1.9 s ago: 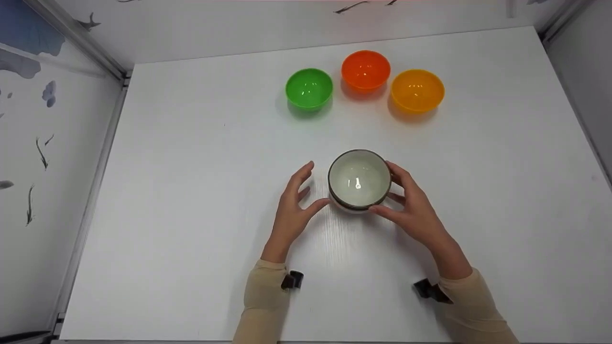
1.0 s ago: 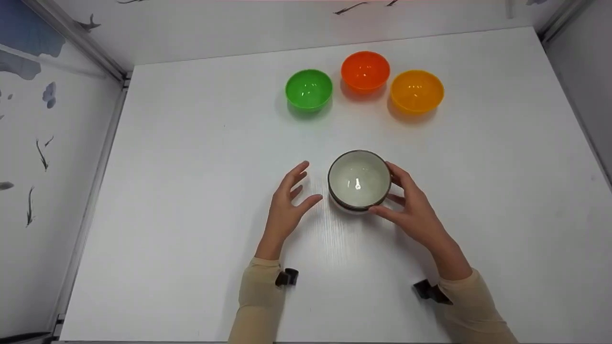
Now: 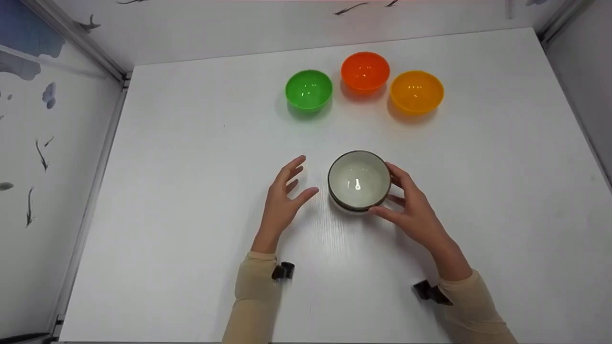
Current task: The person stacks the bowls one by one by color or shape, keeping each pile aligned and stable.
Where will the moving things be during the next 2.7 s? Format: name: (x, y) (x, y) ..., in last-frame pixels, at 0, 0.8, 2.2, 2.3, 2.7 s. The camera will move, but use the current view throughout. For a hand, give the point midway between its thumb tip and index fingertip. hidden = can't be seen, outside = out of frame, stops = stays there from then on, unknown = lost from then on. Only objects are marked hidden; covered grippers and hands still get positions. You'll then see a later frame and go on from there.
left hand: (316, 173) (313, 168) (309, 160) (309, 158) (308, 153)

